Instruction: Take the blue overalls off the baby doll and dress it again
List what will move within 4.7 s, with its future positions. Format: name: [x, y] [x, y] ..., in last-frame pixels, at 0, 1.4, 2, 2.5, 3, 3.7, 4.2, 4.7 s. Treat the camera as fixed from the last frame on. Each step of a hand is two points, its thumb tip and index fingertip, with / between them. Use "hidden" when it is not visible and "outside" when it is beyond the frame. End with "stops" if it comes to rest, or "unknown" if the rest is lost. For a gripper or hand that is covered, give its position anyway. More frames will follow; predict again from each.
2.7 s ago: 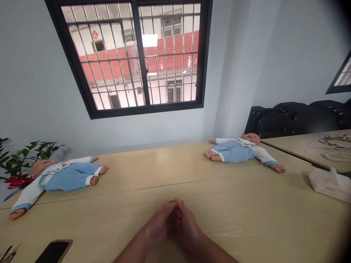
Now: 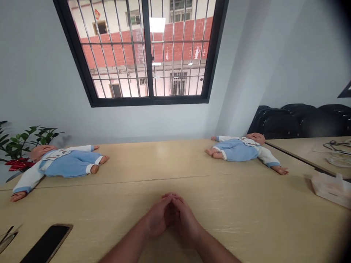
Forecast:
right hand: [171, 196]/[166, 197] [170, 197]/[165, 197] [170, 197]/[165, 197] [170, 198]/[165, 197] [170, 197]/[165, 197] [170, 197]/[166, 197] [191, 185]/[187, 179] [224, 160]/[225, 152]

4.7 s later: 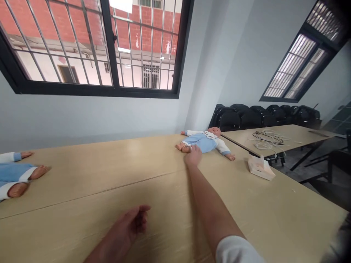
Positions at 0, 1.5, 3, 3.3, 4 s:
baby doll in white bodysuit: [204, 142] [183, 160] [174, 240] [168, 234] [153, 233]
blue doll overalls with elephant bib: [201, 143] [180, 162] outside [175, 262] [157, 261]
left hand: [139, 207]/[147, 209] [140, 211]/[147, 209] [150, 199]/[146, 198] [139, 215]/[129, 223] [132, 248]/[122, 237]
right hand: [192, 152]/[192, 145] [178, 187]/[170, 182] [157, 187]/[151, 188] [159, 185]/[151, 186] [155, 184]/[149, 180]

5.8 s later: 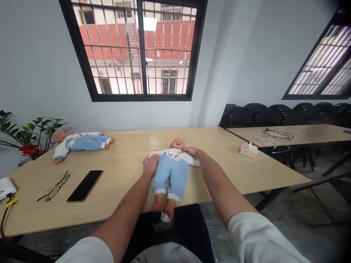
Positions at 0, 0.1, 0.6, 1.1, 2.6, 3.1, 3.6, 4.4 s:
blue doll overalls with elephant bib: [171, 172] [171, 172] [172, 176] [169, 179] [174, 175] [196, 196] [224, 248] [224, 182]
left hand: [157, 162]/[161, 156] [157, 162]/[161, 156] [159, 162]/[160, 156] [159, 161]/[160, 157] [153, 160]/[154, 156] [155, 161]/[154, 155] [155, 158]/[154, 153] [187, 183]/[185, 161]

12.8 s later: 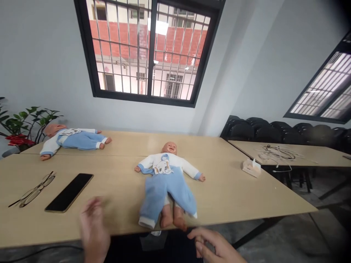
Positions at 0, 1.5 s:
blue doll overalls with elephant bib: [166, 185] [173, 173]
left hand: [105, 203]/[100, 193] [162, 168]/[161, 168]

